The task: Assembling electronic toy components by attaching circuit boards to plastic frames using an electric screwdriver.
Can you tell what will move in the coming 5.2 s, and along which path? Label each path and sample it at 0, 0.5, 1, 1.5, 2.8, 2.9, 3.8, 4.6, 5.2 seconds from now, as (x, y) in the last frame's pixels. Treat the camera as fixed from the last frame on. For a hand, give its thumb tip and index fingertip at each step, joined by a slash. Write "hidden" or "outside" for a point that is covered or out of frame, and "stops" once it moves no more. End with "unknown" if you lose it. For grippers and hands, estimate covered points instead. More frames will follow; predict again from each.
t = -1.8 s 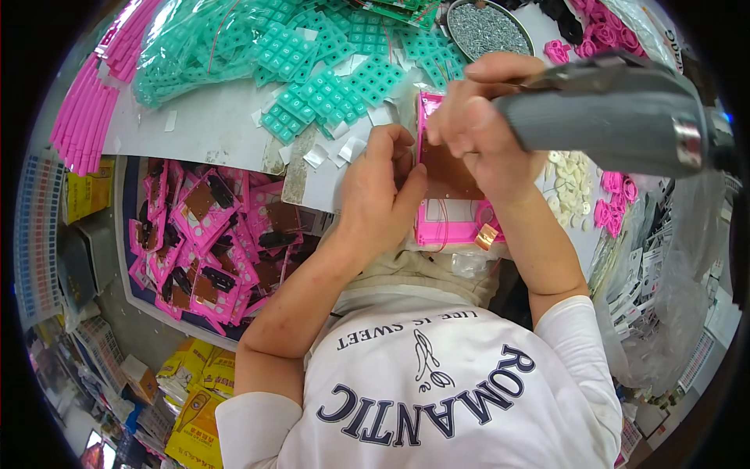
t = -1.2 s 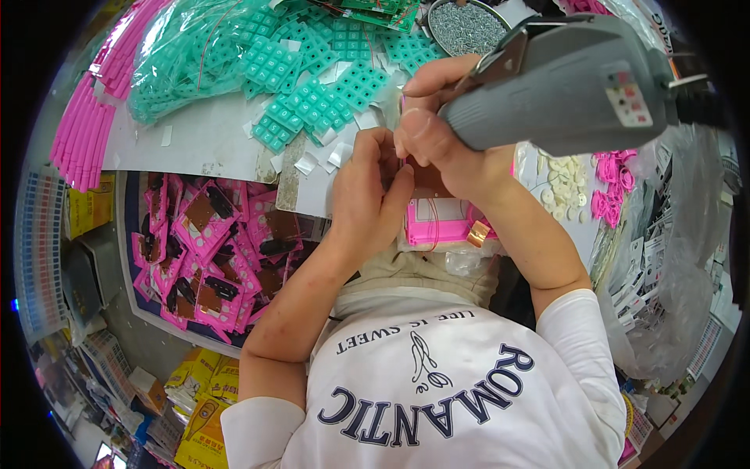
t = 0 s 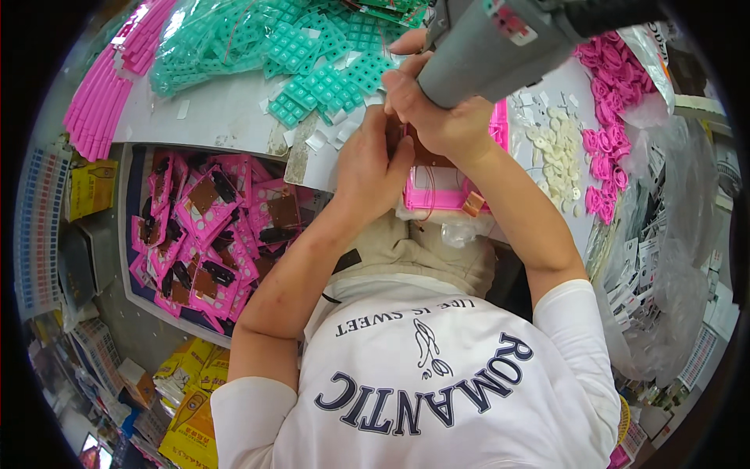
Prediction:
grey electric screwdriver: (498, 41) (567, 43) (496, 41) (533, 54) (474, 35) (495, 37) (493, 44) (506, 36) (558, 38)
right hand: (392, 75)/(397, 69) (458, 35)/(456, 18) (400, 72)/(398, 58) (422, 57)/(419, 26) (395, 47)/(394, 31) (406, 44)/(410, 23) (381, 81)/(388, 66) (403, 58)/(405, 40) (448, 46)/(442, 20)

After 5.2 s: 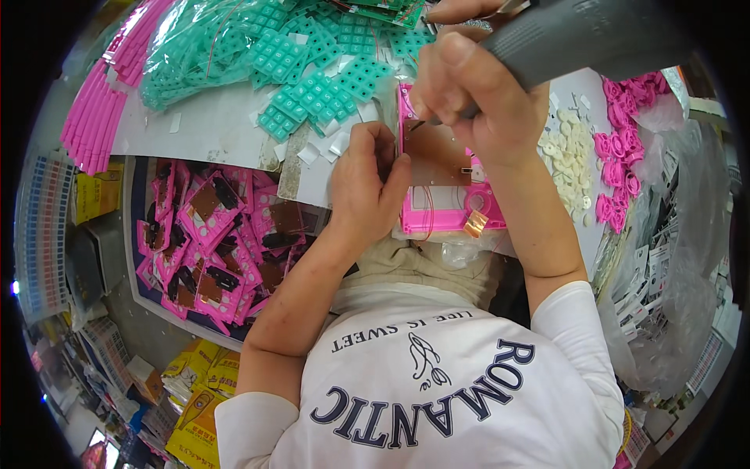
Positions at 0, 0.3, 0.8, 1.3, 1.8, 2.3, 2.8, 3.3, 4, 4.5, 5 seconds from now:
grey electric screwdriver: (568, 35) (518, 40) (539, 48) (582, 53) (674, 161) (639, 185) (602, 176) (593, 129) (544, 77) stops
left hand: (402, 158)/(387, 138) (398, 156)/(383, 133) (399, 154)/(384, 131) (400, 156)/(387, 134) (438, 196)/(429, 183) (428, 215)/(419, 214) (432, 209)/(436, 198) (436, 200)/(420, 175) (425, 210)/(422, 184) (421, 210)/(422, 185) (417, 209)/(418, 188)
right hand: (436, 49)/(430, 17) (387, 78)/(385, 48) (399, 78)/(395, 50) (433, 72)/(425, 28) (585, 172)/(552, 59) (613, 201)/(601, 97) (583, 235)/(577, 137) (542, 146)/(530, 63) (407, 92)/(412, 59) (445, 88)/(428, 24) (413, 91)/(413, 47)

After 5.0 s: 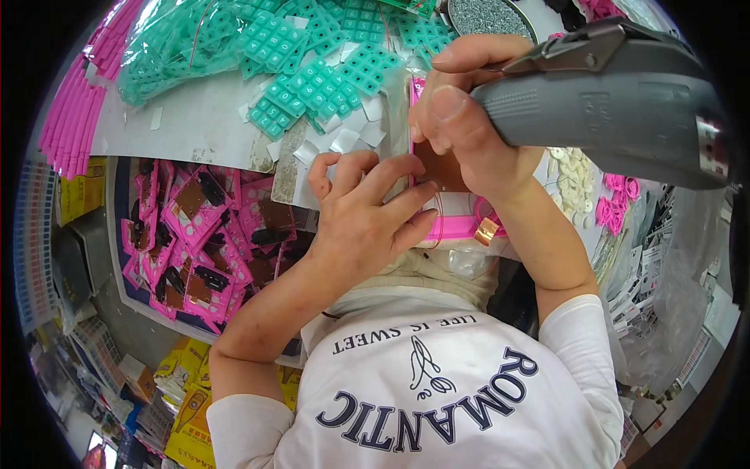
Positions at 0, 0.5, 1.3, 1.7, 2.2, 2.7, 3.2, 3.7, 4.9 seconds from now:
grey electric screwdriver: (604, 106) (618, 112) (629, 139) (669, 184) (662, 206) (635, 115) (609, 100) (636, 91) (636, 91)
copper foil tab: (485, 232) (485, 232) (485, 232) (485, 232) (485, 232) (485, 232) (485, 232) (485, 232) (464, 222)
left hand: (425, 214)/(426, 193) (423, 212)/(425, 191) (423, 212)/(424, 190) (437, 168)/(434, 161) (438, 179)/(438, 166) (428, 213)/(421, 182) (432, 214)/(422, 182) (427, 259)/(399, 256) (447, 233)/(449, 216)
right hand: (450, 97)/(451, 44) (469, 105)/(462, 46) (480, 123)/(481, 51) (629, 185)/(617, 68) (601, 194)/(600, 104) (494, 95)/(489, 43) (416, 103)/(434, 73) (646, 207)/(678, 157) (467, 226)/(448, 198)

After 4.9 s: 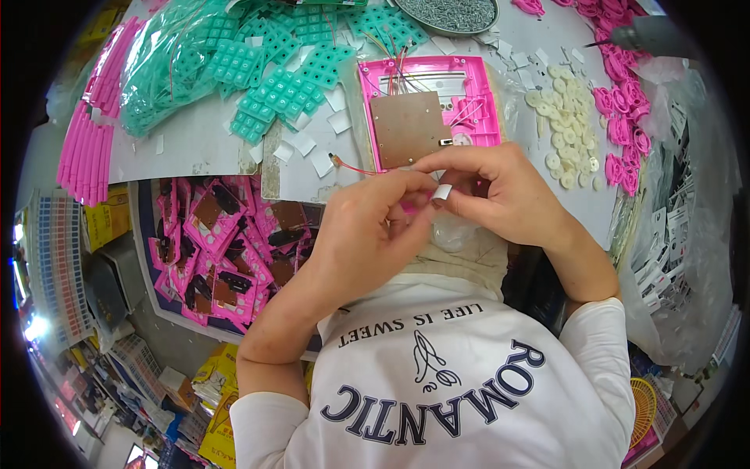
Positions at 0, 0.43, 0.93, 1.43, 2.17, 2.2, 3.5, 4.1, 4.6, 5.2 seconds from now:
copper foil tab: (442, 192) (418, 171) (425, 168) (421, 169) (425, 165) (425, 165) (416, 170) (408, 180) (411, 185) (404, 178)
left hand: (425, 206)/(425, 188) (405, 188)/(404, 174) (410, 188)/(409, 177) (413, 180)/(406, 166) (412, 186)/(409, 170) (411, 186)/(408, 169) (401, 181)/(404, 172) (398, 167)/(403, 161) (392, 152)/(393, 129) (365, 163)/(371, 173)
right hand: (446, 197)/(421, 170) (434, 174)/(428, 168) (429, 174)/(434, 174) (435, 179)/(437, 178) (438, 176)/(440, 174) (438, 176)/(440, 174) (432, 180)/(429, 165) (432, 192)/(424, 177) (442, 207)/(416, 187) (429, 221)/(412, 180)

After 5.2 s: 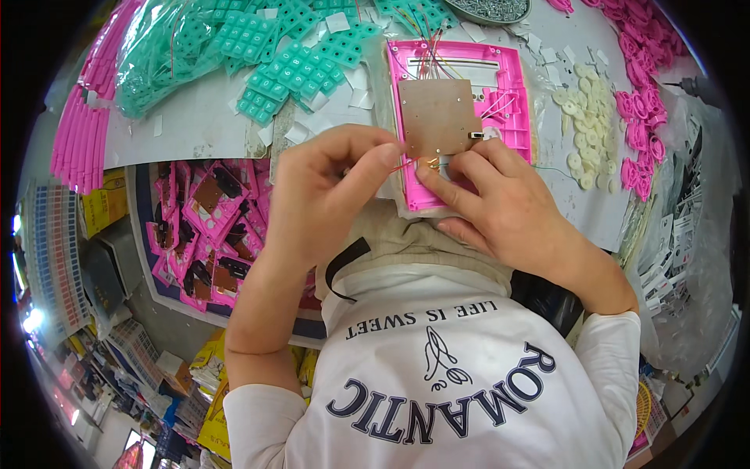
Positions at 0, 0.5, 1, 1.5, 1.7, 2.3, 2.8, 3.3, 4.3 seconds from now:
left hand: (390, 151)/(395, 162) (439, 192)/(447, 175) (470, 200)/(485, 180) (467, 194)/(482, 179) (479, 225)/(505, 199) (474, 212)/(502, 190) (393, 57)/(401, 45) (387, 65)/(392, 47) (424, 66)/(419, 48)
right hand: (450, 214)/(435, 171) (458, 206)/(449, 168) (519, 194)/(519, 176) (511, 201)/(511, 186) (510, 200)/(510, 179) (472, 84)/(474, 65) (435, 77)/(442, 68) (441, 81)/(452, 75) (442, 137)/(437, 124)

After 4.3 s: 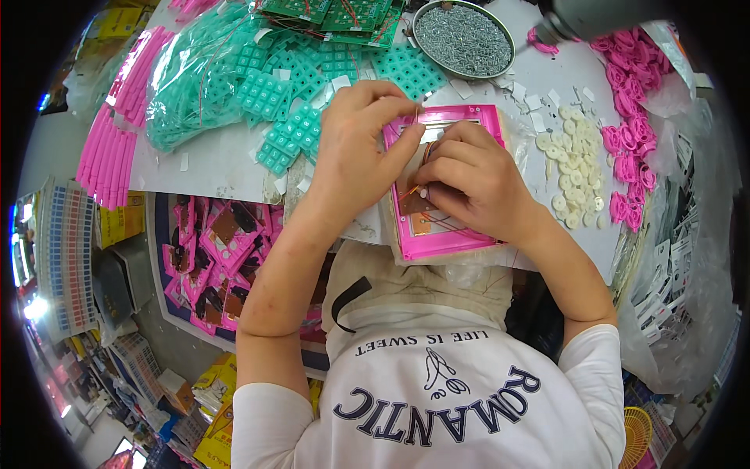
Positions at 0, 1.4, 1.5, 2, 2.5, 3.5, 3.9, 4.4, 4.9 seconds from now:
pink plastic toy frame with circuit board: (448, 182) (448, 182) (448, 182) (448, 182) (448, 182) (454, 181) (446, 179) (455, 179) (455, 206)
left hand: (415, 128)/(411, 112) (363, 129)/(361, 129) (366, 124)/(366, 122) (420, 138)/(416, 122) (412, 185)/(416, 173) (441, 133)/(448, 105) (399, 193)/(417, 180) (443, 113)/(440, 104) (461, 150)/(461, 144)
right hand: (431, 191)/(425, 181) (445, 149)/(452, 140) (444, 154)/(449, 144) (454, 129)/(457, 122) (391, 111)/(394, 104) (487, 135)/(478, 102) (481, 113)/(467, 96) (481, 133)/(483, 122) (485, 205)/(492, 196)

